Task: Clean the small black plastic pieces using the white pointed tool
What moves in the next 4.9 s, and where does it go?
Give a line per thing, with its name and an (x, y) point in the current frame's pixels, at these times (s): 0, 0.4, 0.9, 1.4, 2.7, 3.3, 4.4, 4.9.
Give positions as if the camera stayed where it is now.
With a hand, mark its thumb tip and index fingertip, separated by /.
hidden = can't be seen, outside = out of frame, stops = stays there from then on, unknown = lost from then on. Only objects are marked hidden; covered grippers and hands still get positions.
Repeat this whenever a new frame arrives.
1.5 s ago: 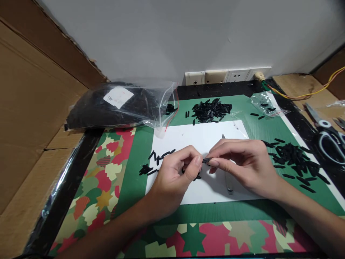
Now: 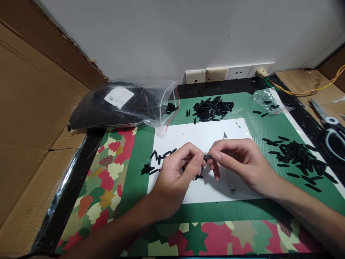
white pointed tool: (229, 171) (229, 171) (229, 171) (229, 171) (230, 168) (271, 133) (273, 196) (261, 203)
small black plastic piece: (208, 157) (207, 157) (205, 155) (208, 158) (203, 153) stops
left hand: (201, 153)/(202, 167) (201, 153)/(202, 166) (201, 154)/(201, 165) (204, 155)/(205, 167) (201, 150)/(204, 163) (198, 150)/(203, 162) (198, 149)/(204, 159) (200, 150)/(205, 162)
right hand: (210, 157)/(209, 168) (209, 156)/(208, 168) (213, 156)/(206, 159) (214, 160)/(207, 163) (240, 150)/(242, 157) (232, 152)/(241, 146) (220, 165)/(217, 169) (218, 166)/(217, 176)

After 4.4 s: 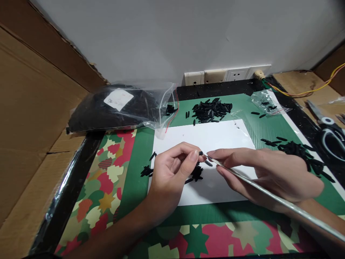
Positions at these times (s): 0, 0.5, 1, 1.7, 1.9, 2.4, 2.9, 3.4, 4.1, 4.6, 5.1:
white pointed tool: (272, 196) (261, 204) (240, 207) (269, 192) (268, 192) (246, 207) (269, 191) (268, 188) (269, 168) (267, 167) (266, 167)
left hand: (198, 151)/(204, 161) (200, 152)/(205, 163) (203, 154)/(207, 169) (199, 155)/(204, 166) (200, 155)/(205, 167) (203, 155)/(208, 168) (203, 159)/(210, 170) (199, 162)/(204, 166) (199, 160)/(207, 164) (201, 162)/(206, 169) (201, 162)/(206, 171)
right hand: (220, 166)/(217, 170) (218, 167)/(217, 178) (219, 171)/(214, 184) (215, 176)/(225, 174) (216, 175)/(226, 175) (218, 170)/(219, 191) (218, 162)/(226, 167) (214, 176)/(225, 173) (217, 162)/(232, 170) (214, 160)/(227, 170) (213, 158)/(226, 171)

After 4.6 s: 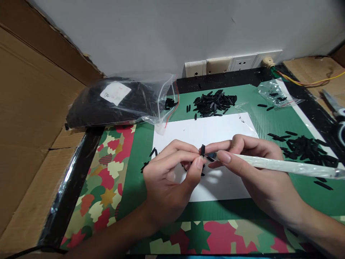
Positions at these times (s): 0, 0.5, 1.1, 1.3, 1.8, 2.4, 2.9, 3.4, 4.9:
white pointed tool: (276, 165) (276, 165) (273, 166) (273, 167) (272, 173) (268, 191) (256, 204) (274, 174) (272, 164)
left hand: (201, 159)/(207, 167) (202, 159)/(207, 169) (203, 159)/(208, 165) (202, 160)/(208, 164) (202, 157)/(207, 162) (203, 156)/(208, 162) (196, 160)/(209, 167) (200, 151)/(209, 158) (201, 155)/(207, 160)
right hand: (216, 157)/(231, 169) (215, 156)/(229, 170) (215, 155)/(230, 172) (213, 155)/(232, 173) (213, 155)/(228, 172) (213, 164)/(223, 175) (214, 165)/(209, 177) (214, 155)/(227, 167) (211, 154)/(226, 165)

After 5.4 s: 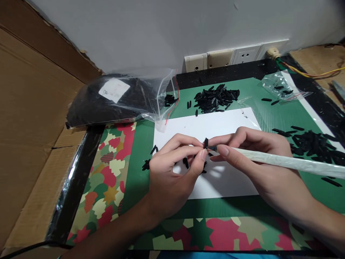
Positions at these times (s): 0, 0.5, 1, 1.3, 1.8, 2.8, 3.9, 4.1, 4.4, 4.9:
white pointed tool: (278, 160) (278, 167) (276, 167) (275, 168) (278, 165) (276, 214) (276, 179) (278, 179) (278, 177) (281, 179)
small black plastic piece: (206, 144) (204, 147) (203, 145) (203, 144) (205, 143) (205, 151) (207, 152) stops
left hand: (202, 152)/(208, 157) (203, 154)/(209, 158) (202, 153)/(210, 157) (202, 153)/(212, 157) (202, 151)/(208, 158) (203, 150)/(206, 164) (202, 153)/(208, 166) (203, 155)/(211, 167) (203, 154)/(209, 169) (204, 152)/(207, 169)
right hand: (212, 151)/(227, 162) (213, 152)/(226, 165) (212, 152)/(224, 165) (214, 150)/(227, 164) (214, 150)/(224, 160) (223, 166)/(216, 182) (223, 164)/(236, 177) (222, 162)/(240, 176) (220, 164)/(239, 174) (219, 165)/(238, 174)

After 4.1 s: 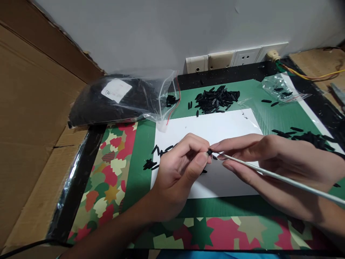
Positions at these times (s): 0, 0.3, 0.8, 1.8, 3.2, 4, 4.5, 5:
white pointed tool: (278, 177) (277, 175) (279, 176) (300, 183) (249, 205) (255, 175) (251, 168) (283, 147)
small black plastic piece: (209, 152) (210, 153) (209, 153) (206, 151) (213, 152) (204, 144) (200, 137) (208, 147)
left hand: (205, 154)/(212, 166) (204, 153)/(211, 167) (205, 152)/(208, 168) (200, 154)/(208, 163) (211, 149)/(210, 164) (199, 145)/(204, 163) (196, 139)/(203, 147) (202, 141)/(201, 160)
right hand: (223, 161)/(241, 175) (221, 163)/(240, 173) (220, 164)/(239, 173) (222, 167)/(238, 176) (226, 164)/(227, 182) (230, 146)/(227, 153) (232, 142)/(227, 150) (235, 156)/(250, 160)

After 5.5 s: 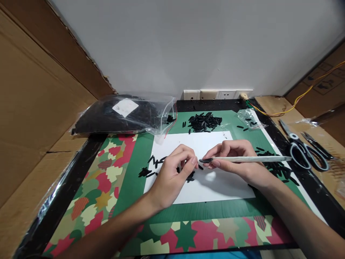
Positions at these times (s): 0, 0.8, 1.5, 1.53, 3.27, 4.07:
white pointed tool: (246, 159) (232, 167) (313, 162) (315, 161) (218, 155) (218, 155)
small black plastic piece: hidden hidden hidden hidden (220, 117) (211, 138)
left hand: (198, 157)/(197, 171) (195, 167)/(199, 166) (193, 164)/(196, 169) (193, 163)/(197, 168) unknown
right hand: (212, 164)/(226, 169) (208, 164)/(213, 169) (267, 153)/(275, 161) (270, 155)/(279, 163) (219, 117)/(223, 117) (211, 139)/(212, 136)

